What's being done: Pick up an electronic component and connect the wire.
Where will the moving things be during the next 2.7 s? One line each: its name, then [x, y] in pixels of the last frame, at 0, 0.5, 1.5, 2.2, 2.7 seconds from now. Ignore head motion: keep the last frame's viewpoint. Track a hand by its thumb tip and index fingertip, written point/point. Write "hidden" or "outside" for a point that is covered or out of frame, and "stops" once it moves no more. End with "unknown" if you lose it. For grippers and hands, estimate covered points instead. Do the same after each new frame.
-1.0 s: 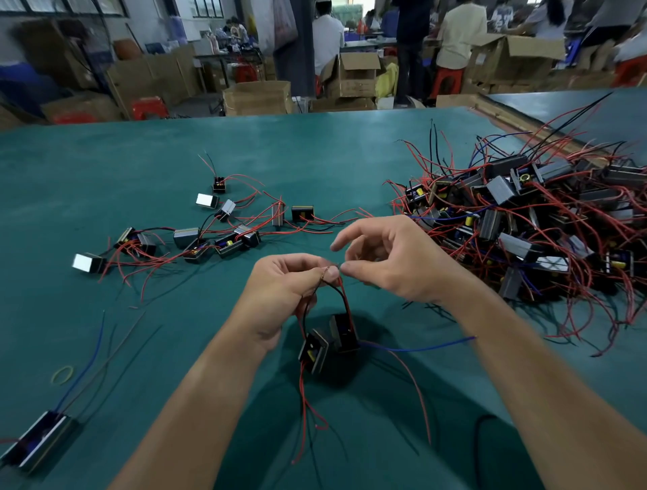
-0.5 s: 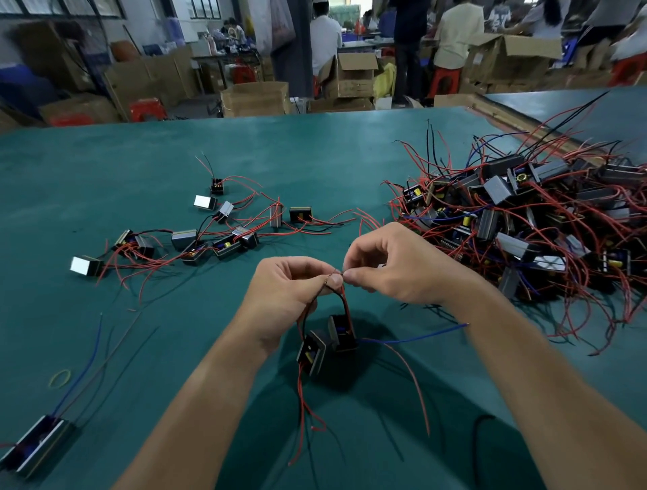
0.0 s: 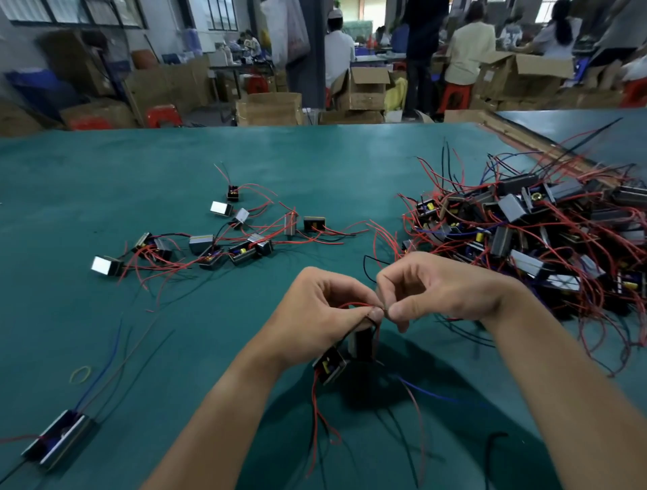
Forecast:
pair of small electronic modules with red, black and blue wires: [346, 354] [333, 343] [342, 347] hidden hidden
left hand: [385, 315]/[387, 314] [335, 269]/[336, 274] [293, 254]/[300, 275] [313, 265]/[314, 276] [198, 357]/[169, 305]
right hand: [384, 315]/[392, 313] [345, 331]/[330, 307] [325, 336]/[323, 333] [383, 250]/[374, 245] [350, 286]/[340, 292]

